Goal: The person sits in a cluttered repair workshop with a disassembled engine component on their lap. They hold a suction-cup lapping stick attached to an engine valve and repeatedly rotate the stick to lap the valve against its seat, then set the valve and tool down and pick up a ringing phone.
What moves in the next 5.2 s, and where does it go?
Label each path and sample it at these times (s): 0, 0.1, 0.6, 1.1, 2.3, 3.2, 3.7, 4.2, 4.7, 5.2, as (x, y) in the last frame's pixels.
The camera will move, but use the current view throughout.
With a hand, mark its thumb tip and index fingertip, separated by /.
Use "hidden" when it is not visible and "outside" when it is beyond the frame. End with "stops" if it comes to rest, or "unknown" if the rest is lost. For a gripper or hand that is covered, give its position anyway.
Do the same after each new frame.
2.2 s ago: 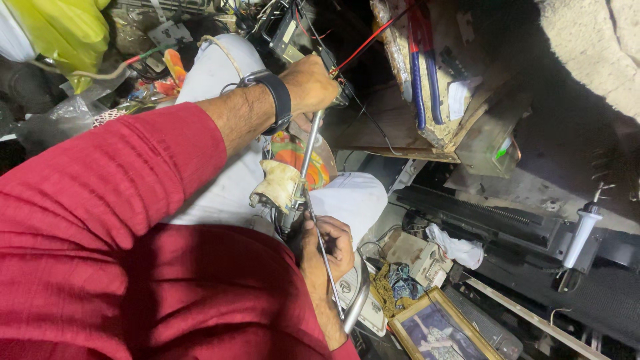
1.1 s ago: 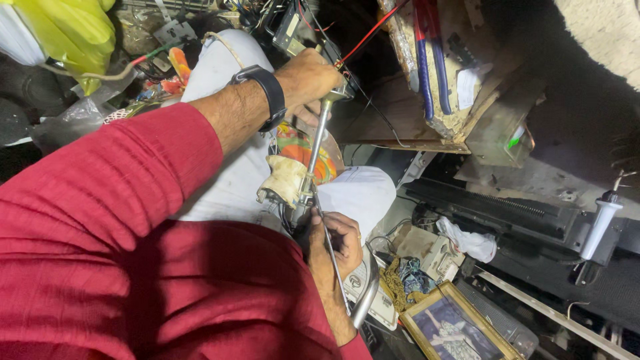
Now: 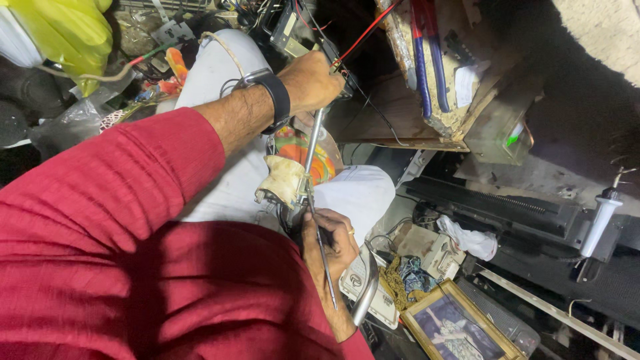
thin metal rod tool: (322, 250) (322, 249) (328, 247) (330, 249) (353, 236) (346, 236) stops
left hand: (339, 79)/(328, 86) (339, 79)/(328, 87) (339, 80)/(325, 93) (337, 79)/(327, 90) (331, 82)/(334, 92) (330, 82)/(335, 92) (329, 82)/(336, 90) (325, 80)/(333, 86) (331, 81)/(333, 86) (332, 79)/(338, 86)
right hand: (309, 215)/(316, 220) (308, 215)/(315, 219) (312, 213)/(320, 218) (314, 215)/(322, 218) (337, 217)/(346, 215) (328, 216)/(335, 220) (327, 216)/(336, 219) (332, 214)/(337, 218) (328, 214)/(335, 218) (325, 215)/(332, 220)

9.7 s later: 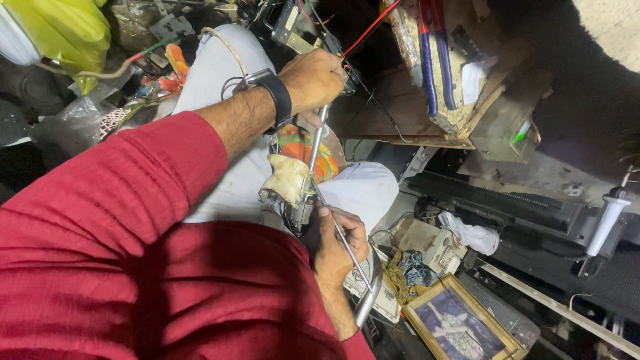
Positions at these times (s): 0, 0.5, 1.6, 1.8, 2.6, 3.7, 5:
hand blender motor assembly with steel shaft: (311, 168) (310, 167) (310, 169) (307, 169) (321, 162) (339, 138) (286, 165)
thin metal rod tool: (342, 236) (342, 237) (341, 240) (335, 242) outside hidden hidden
left hand: (335, 82)/(341, 88) (329, 82)/(336, 88) (333, 89)/(324, 95) (338, 85)/(328, 93) (337, 124)/(338, 138) (396, 176)/(390, 176) (317, 204)/(314, 199)
right hand: (325, 212)/(331, 219) (325, 210)/(331, 218) (323, 212)/(329, 221) (318, 213)/(324, 219) (627, 170)/outside (455, 204)/(462, 189) (355, 219)/(344, 223)

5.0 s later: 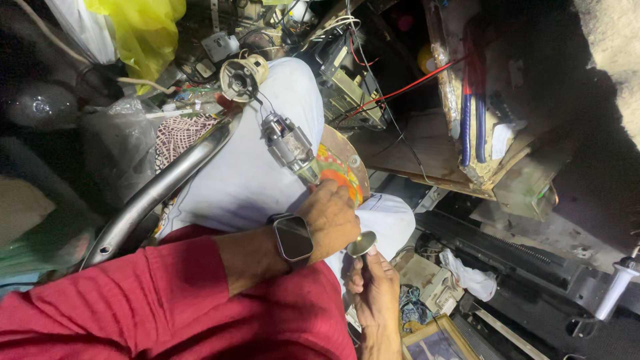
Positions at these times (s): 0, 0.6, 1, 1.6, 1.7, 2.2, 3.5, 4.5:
hand blender motor assembly with steel shaft: (315, 187) (316, 183) (315, 184) (316, 182) (316, 181) (315, 181) (315, 173) (320, 171)
left hand: (340, 229)/(337, 224) (347, 226)/(346, 220) (346, 227)/(344, 219) (349, 225)/(350, 220) (345, 226)/(346, 219) (347, 223)/(345, 218) (297, 173)/(320, 146) (292, 164)/(314, 160)
right hand: (373, 249)/(361, 250) (369, 254)/(373, 241) (379, 249)/(368, 253) (375, 255)/(379, 240) (386, 254)/(381, 243) (375, 247)/(370, 244) (373, 246)/(369, 240) (389, 234)/(389, 229)

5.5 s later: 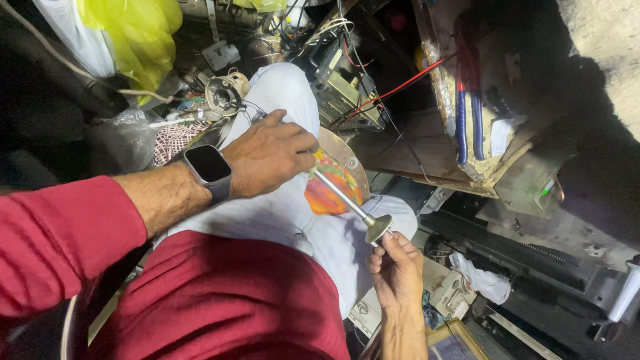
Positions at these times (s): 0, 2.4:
hand blender motor assembly with steel shaft: (315, 172) (300, 173)
right hand: (390, 235)/(386, 243) (368, 335)/(307, 252)

